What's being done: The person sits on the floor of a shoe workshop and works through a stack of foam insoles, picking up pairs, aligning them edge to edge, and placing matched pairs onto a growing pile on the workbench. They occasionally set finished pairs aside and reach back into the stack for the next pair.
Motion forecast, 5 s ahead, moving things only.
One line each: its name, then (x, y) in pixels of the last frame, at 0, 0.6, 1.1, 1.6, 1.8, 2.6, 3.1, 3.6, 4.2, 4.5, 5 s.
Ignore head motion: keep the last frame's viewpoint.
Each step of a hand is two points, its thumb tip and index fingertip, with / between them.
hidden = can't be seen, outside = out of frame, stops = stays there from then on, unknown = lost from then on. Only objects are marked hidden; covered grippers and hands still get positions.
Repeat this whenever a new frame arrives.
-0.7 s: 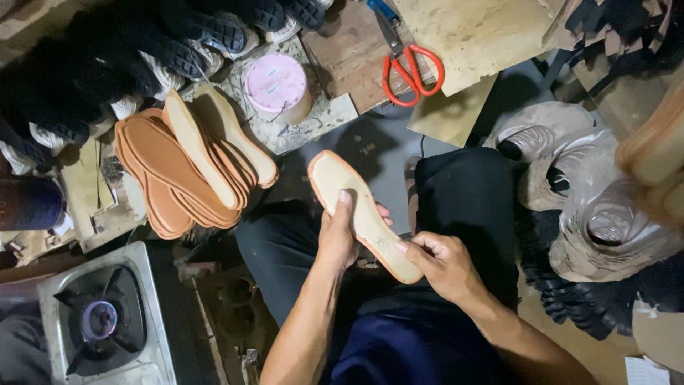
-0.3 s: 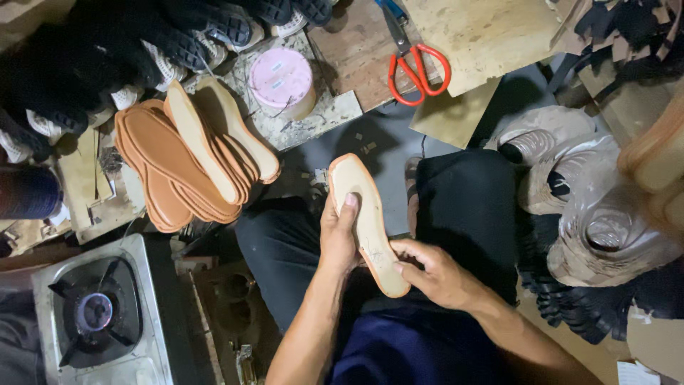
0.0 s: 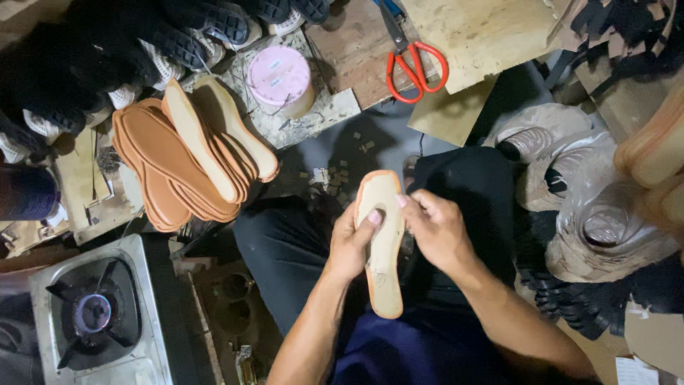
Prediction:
beige insole with orange edging: (383, 242) (387, 244) (382, 237) (376, 238) (369, 244) (380, 244) (365, 232) (350, 243) (341, 249) (373, 194) (381, 209)
left hand: (380, 214)/(385, 199) (380, 214)/(384, 195) (370, 205)/(374, 185) (357, 208)/(361, 190) (347, 210)/(352, 191) (363, 216)/(367, 197) (340, 203)/(349, 189) (327, 210)/(332, 196) (320, 216)/(329, 205) (362, 238)/(366, 223) (366, 228)/(373, 239)
right hand: (403, 202)/(406, 216) (405, 218)/(400, 222) (397, 217)/(399, 233) (389, 233)/(395, 244) (393, 274)/(396, 275) (385, 252)/(382, 252) (380, 241)/(382, 247) (373, 280)/(363, 265) (378, 310)/(359, 284) (372, 263)/(367, 237) (373, 267)/(366, 242)

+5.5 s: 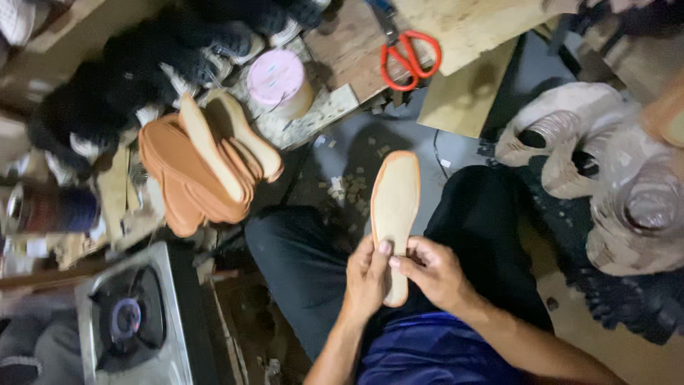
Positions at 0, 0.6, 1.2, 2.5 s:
beige insole with orange edging: (394, 225) (391, 277) (388, 275) (366, 245)
left hand: (383, 244)/(392, 237) (379, 237)/(386, 220) (370, 235)/(379, 218) (340, 214)/(345, 200)
right hand: (392, 259)/(387, 245) (400, 238)/(397, 236) (393, 249)/(386, 231) (391, 284)/(386, 277)

